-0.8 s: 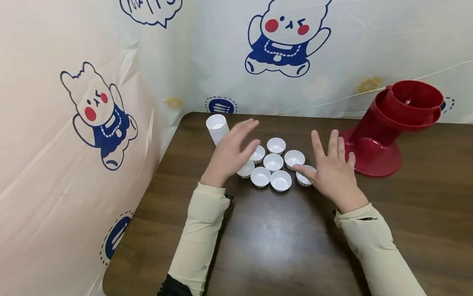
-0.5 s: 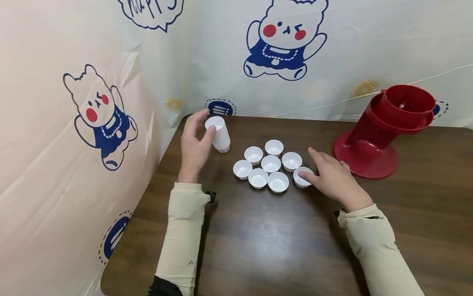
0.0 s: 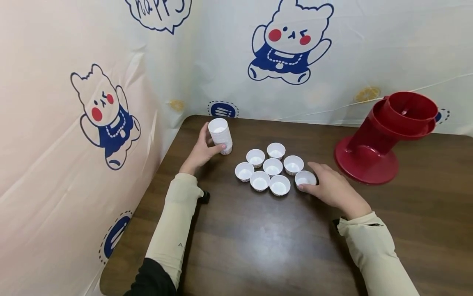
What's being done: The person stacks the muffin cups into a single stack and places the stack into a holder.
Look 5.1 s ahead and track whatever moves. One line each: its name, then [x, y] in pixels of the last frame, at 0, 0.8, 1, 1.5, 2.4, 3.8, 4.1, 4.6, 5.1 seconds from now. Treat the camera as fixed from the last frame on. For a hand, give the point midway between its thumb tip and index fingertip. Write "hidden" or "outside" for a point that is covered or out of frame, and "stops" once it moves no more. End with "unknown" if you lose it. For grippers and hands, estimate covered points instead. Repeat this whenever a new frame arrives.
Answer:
stack of white muffin cups: [221, 136] [220, 143] [219, 149] [219, 161] [219, 162] [217, 165] [218, 164] stops
white muffin cup: [305, 180] [305, 180] [306, 179] [294, 171] [234, 152] [214, 152] [215, 153] hidden hidden
left hand: [209, 133] [217, 149] [215, 154] [216, 168] stops
right hand: [298, 175] [296, 179] [299, 177] [284, 168] [223, 150] [204, 147] [205, 149] [241, 140] [294, 150]

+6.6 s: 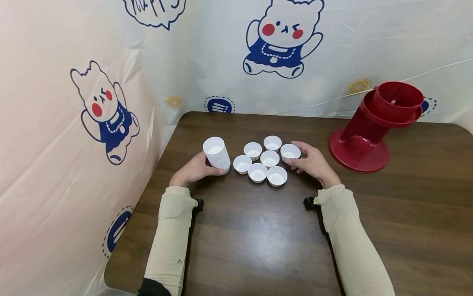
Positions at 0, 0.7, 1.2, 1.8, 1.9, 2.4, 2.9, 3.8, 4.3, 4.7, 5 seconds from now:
white muffin cup: [290, 153] [278, 144] [255, 140] [231, 136] [227, 136] [215, 138] [212, 143] [213, 146] hidden hidden hidden
right hand: [282, 152] [270, 143] [247, 141] [222, 136] [218, 136] [206, 136] [203, 141] [207, 144] [226, 140] [254, 142] [270, 153]

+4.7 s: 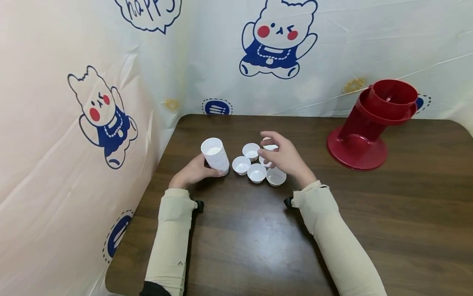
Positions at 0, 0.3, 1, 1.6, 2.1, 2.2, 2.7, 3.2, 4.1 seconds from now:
white muffin cup: [276, 177] [276, 177] [279, 177] [280, 176] [281, 174] [281, 174] [282, 169] [274, 162] [236, 140]
right hand: [252, 143] [268, 154] [269, 174] [269, 176] [269, 175] [270, 174] [269, 169] [260, 163] [227, 141]

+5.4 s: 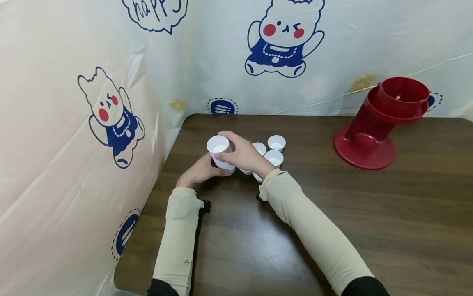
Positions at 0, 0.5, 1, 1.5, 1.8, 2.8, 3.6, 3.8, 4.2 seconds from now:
white muffin cup: [274, 158] [274, 158] [274, 158] [274, 158] [274, 158] [281, 160] [282, 162] [283, 162] [286, 158]
right hand: [209, 143] [209, 140] [211, 143] [251, 146] [270, 149] [279, 158] [272, 159] stops

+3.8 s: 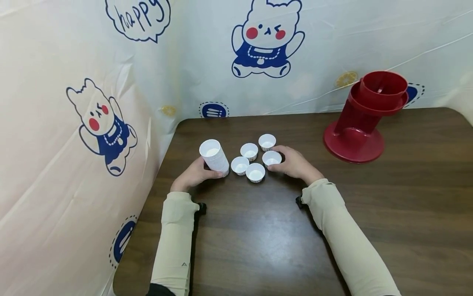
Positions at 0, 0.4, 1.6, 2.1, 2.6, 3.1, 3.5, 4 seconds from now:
white muffin cup: [272, 160] [274, 156] [262, 149] [251, 146] [241, 142] [224, 138] [213, 140] [206, 145]
right hand: [263, 158] [265, 156] [253, 149] [243, 146] [232, 143] [216, 137] [205, 138] [198, 143]

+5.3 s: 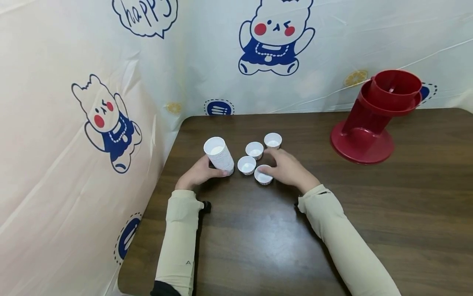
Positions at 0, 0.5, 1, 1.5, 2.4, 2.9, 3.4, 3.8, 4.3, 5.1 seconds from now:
white muffin cup: [263, 174] [264, 174] [266, 172] [266, 169] [258, 154] [243, 143] [224, 137] [216, 138] [214, 146] hidden
right hand: [254, 160] [255, 172] [258, 172] [257, 171] [249, 155] [233, 143] [216, 137] [207, 137] [204, 142] [226, 149]

